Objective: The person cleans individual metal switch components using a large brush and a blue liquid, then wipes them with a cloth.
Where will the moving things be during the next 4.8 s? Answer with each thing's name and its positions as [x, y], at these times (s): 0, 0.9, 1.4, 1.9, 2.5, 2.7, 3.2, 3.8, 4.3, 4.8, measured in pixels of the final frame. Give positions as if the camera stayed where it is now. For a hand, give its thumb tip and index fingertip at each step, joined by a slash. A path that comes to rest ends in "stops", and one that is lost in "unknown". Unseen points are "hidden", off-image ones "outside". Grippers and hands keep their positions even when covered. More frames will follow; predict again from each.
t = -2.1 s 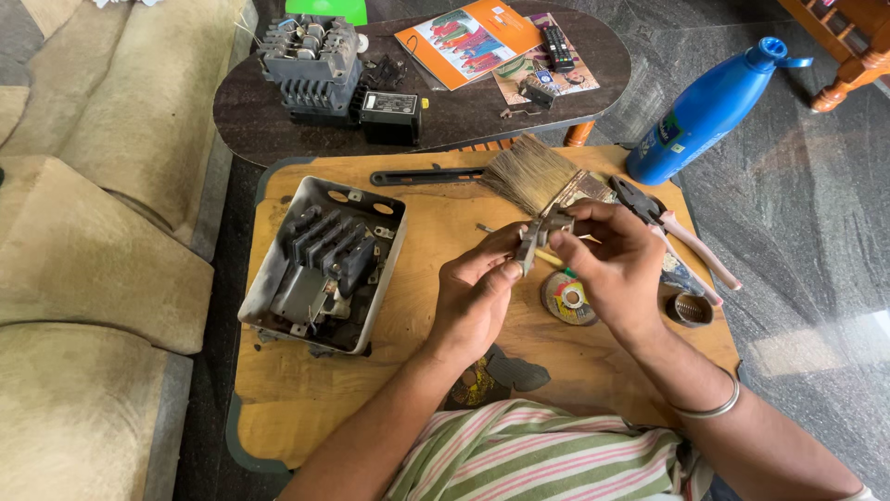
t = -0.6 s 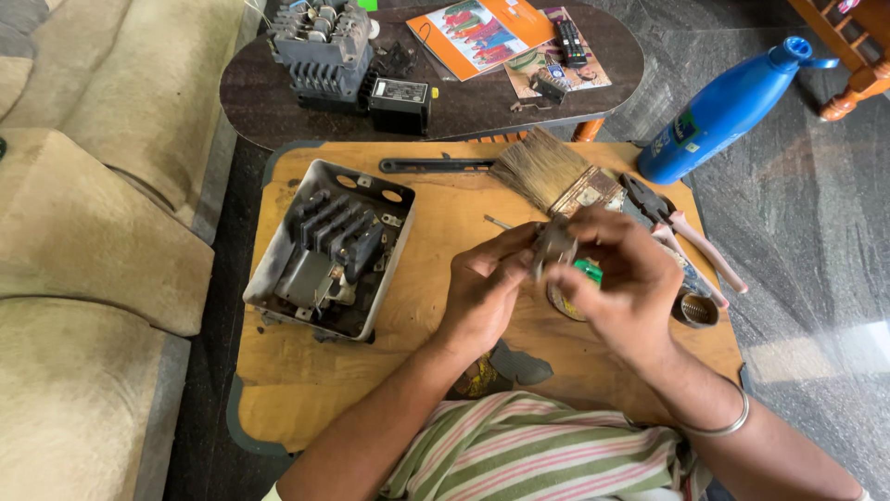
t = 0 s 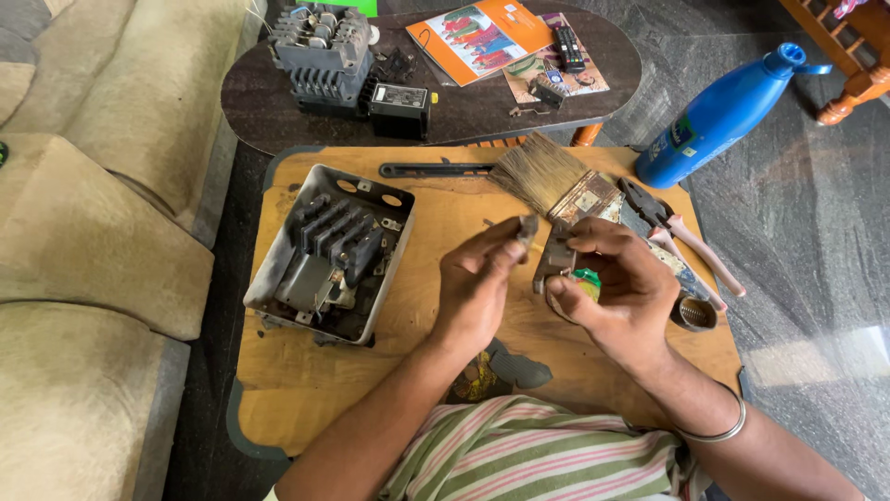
small metal core piece with side tabs: [526, 231] [536, 245] [538, 242] [529, 248] [533, 248] [539, 244] [537, 243] [535, 250] [511, 229] [521, 235]
E-shaped metal core piece: [555, 257] [556, 245] [558, 230] [547, 259] [550, 262] [561, 236] [557, 241] [547, 262] [582, 234] [580, 238]
left hand: [515, 253]/[524, 225] [525, 264]/[536, 230] [528, 262]/[537, 227] [519, 267]/[530, 230] [523, 267]/[535, 234] [528, 269]/[536, 234] [529, 257]/[534, 222] [527, 260]/[532, 227] [472, 231]/[510, 225] [505, 253]/[520, 229]
right hand: [560, 284]/[578, 247] [560, 264]/[574, 234] [563, 254]/[582, 221] [554, 290]/[570, 252] [553, 293]/[573, 255] [559, 258]/[574, 230] [563, 268]/[575, 234] [548, 291]/[561, 250] [629, 243]/[595, 230] [595, 248]/[597, 223]

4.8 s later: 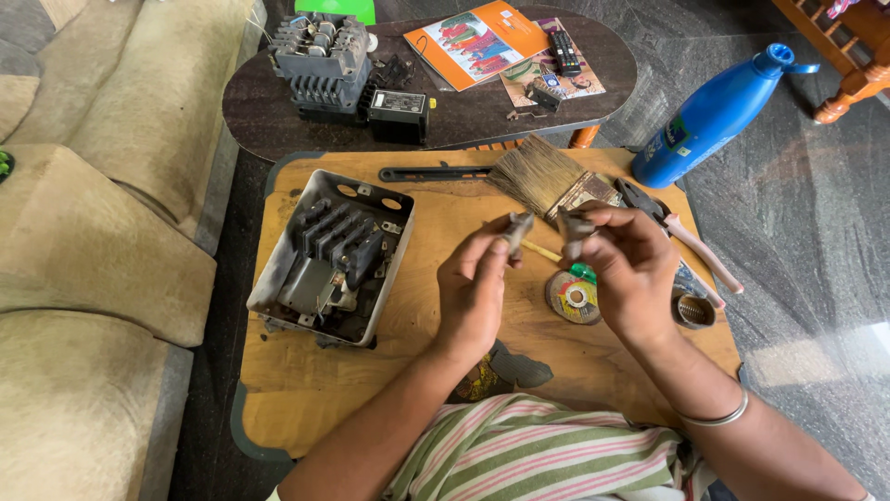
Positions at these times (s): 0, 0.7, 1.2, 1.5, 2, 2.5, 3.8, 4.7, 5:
small metal core piece with side tabs: [516, 231] [527, 243] [526, 241] [526, 237] [526, 246] [518, 242] [525, 241] stops
E-shaped metal core piece: [573, 232] [546, 248] [549, 227] [547, 229] [544, 250] [540, 243] [558, 224] [572, 207] [556, 235]
left hand: [501, 248]/[515, 226] [519, 259]/[525, 225] [519, 264]/[519, 226] [517, 266]/[513, 229] [517, 265]/[521, 229] [507, 260]/[514, 226] [508, 259]/[516, 225] [503, 260]/[514, 234] [511, 260]/[518, 227]
right hand: [587, 242]/[589, 218] [552, 277]/[571, 243] [551, 241]/[565, 215] [546, 248]/[562, 215] [548, 280]/[568, 243] [547, 265]/[562, 237] [549, 239]/[567, 214] [564, 219]/[581, 204] [561, 258]/[578, 227]

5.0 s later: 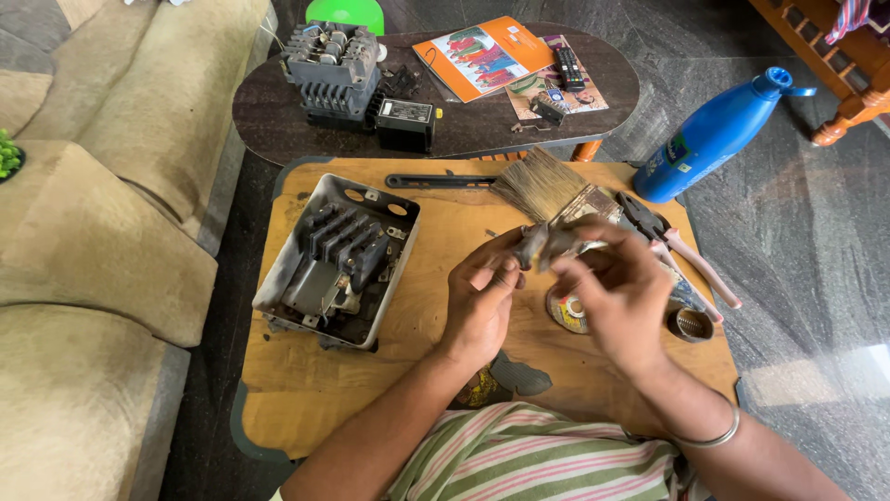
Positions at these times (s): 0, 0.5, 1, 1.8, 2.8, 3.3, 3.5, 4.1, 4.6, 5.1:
small metal core piece with side tabs: [528, 246] [524, 254] [523, 255] [526, 263] [528, 264] [533, 258] [533, 267] [514, 251] [521, 255] [517, 260]
E-shaped metal core piece: [558, 244] [541, 255] [540, 274] [540, 268] [543, 261] [552, 256] [546, 262] [544, 273] [531, 290] [520, 287]
left hand: [512, 267]/[520, 235] [513, 272]/[520, 239] [503, 253]/[526, 245] [509, 263]/[524, 266] [512, 268]/[524, 274] [507, 262]/[520, 259] [517, 266]/[530, 269] [485, 255]/[500, 255] [501, 267]/[523, 259] [502, 264]/[525, 258]
right hand: [562, 266]/[579, 237] [541, 282]/[565, 252] [540, 306]/[562, 264] [542, 297]/[553, 260] [549, 295]/[562, 259] [555, 288]/[568, 251] [554, 292]/[564, 261] [557, 297]/[554, 270] [535, 320]/[539, 289] [532, 319]/[532, 295]

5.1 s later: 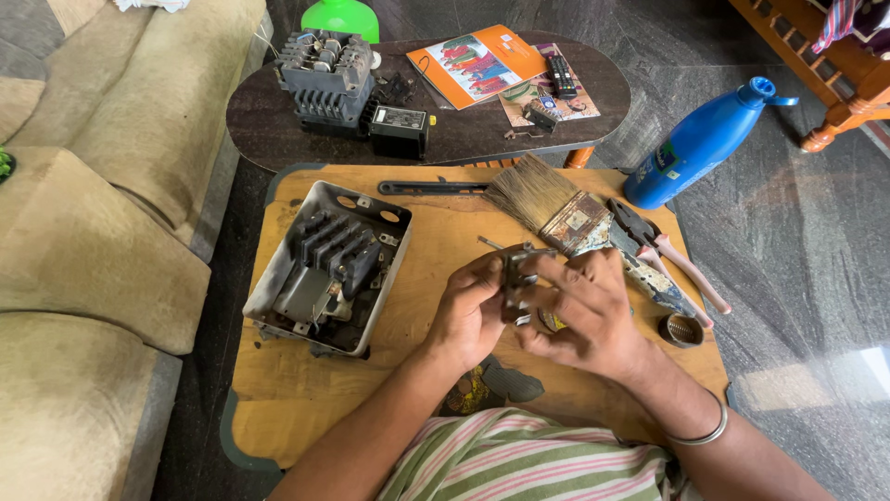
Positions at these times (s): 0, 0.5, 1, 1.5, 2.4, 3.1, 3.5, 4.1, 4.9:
small metal core piece with side tabs: [513, 262] [524, 271] [523, 279] [522, 270] [524, 268] [525, 253] [524, 246] [519, 247] [502, 242]
E-shaped metal core piece: [516, 288] [555, 252] [538, 272] [543, 273] [550, 262] [571, 197] [547, 195] [574, 161] [610, 178]
left hand: [498, 265]/[521, 260] [505, 275]/[520, 271] [516, 275]/[533, 281] [503, 273]/[517, 273] [501, 271]/[519, 266] [499, 254]/[518, 250] [496, 246]/[515, 243] [489, 246]/[504, 249] [469, 240]/[488, 248]
right hand: [527, 320]/[527, 296] [555, 281]/[575, 243] [536, 301]/[553, 271] [545, 305]/[560, 274] [550, 287]/[565, 255] [575, 206]/[584, 189] [531, 212]/[543, 179] [565, 169]/[584, 146] [634, 163]/[592, 170]

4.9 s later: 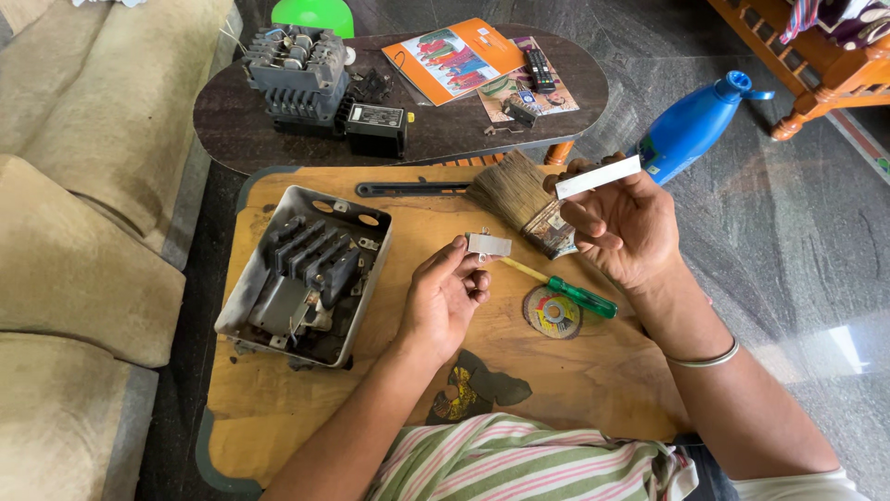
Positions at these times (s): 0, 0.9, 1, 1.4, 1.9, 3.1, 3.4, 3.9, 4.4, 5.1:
small metal core piece with side tabs: [488, 245] hidden hidden hidden hidden hidden hidden [541, 231] [525, 252] [505, 241]
E-shaped metal core piece: [597, 178] hidden hidden hidden hidden hidden hidden hidden hidden [484, 307]
left hand: [454, 244]/[474, 251] [559, 204]/[557, 184] [545, 208]/[549, 187] [524, 218]/[539, 193] [514, 228]/[531, 205] [503, 268]/[514, 242] [462, 262]/[474, 241] [497, 232]/[536, 206] [474, 258]/[522, 224] [482, 270]/[492, 216]
right hand: [620, 162]/[578, 170] [575, 254]/[592, 222] [575, 255]/[591, 221] [570, 253]/[589, 220] [565, 253]/[560, 225] [546, 264]/[566, 228] [547, 266]/[564, 230] [552, 268]/[567, 229] [548, 266]/[555, 238] [514, 266]/[523, 217]

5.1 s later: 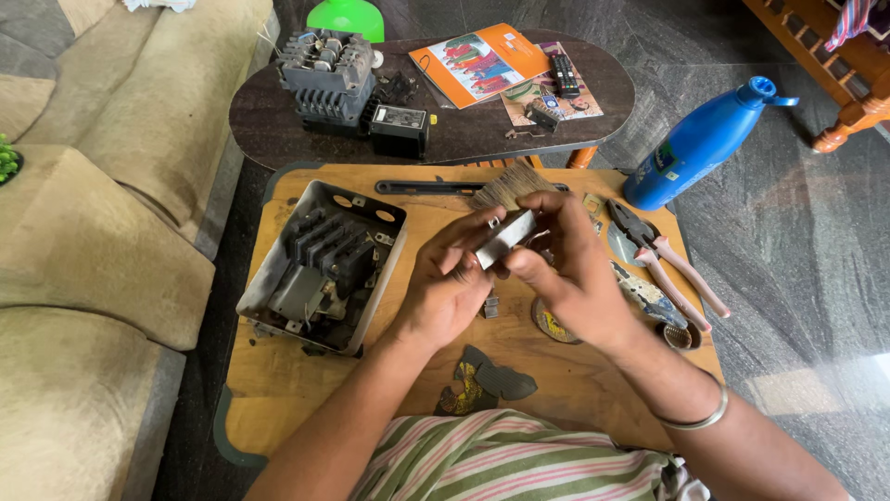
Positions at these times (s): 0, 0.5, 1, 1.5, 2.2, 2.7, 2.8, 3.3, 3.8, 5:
small metal core piece with side tabs: [505, 238] [499, 253] [505, 248] [511, 246] [469, 226] [468, 227] [471, 229] [475, 242] [479, 254] hidden
large paintbrush: [535, 193] [535, 193] [535, 193] [535, 193] [535, 193] [538, 229] [537, 228] [455, 266] [489, 235] [466, 297]
left hand: [481, 266]/[493, 214] [471, 271]/[502, 229] [475, 276]/[497, 223] [482, 281]/[500, 220] [438, 254]/[461, 207] [437, 248]/[462, 209] [441, 247]/[462, 210] [462, 257]/[465, 228] [471, 265]/[473, 239] [429, 258]/[470, 233]
right hand: [511, 262]/[525, 216] [526, 217]/[530, 227] [547, 225]/[549, 215] [479, 343]/[526, 203] [525, 191]/[546, 183] [534, 270]/[570, 192] [537, 271]/[561, 189] [510, 301]/[514, 177] [516, 272]/[518, 166] [514, 338]/[487, 219]

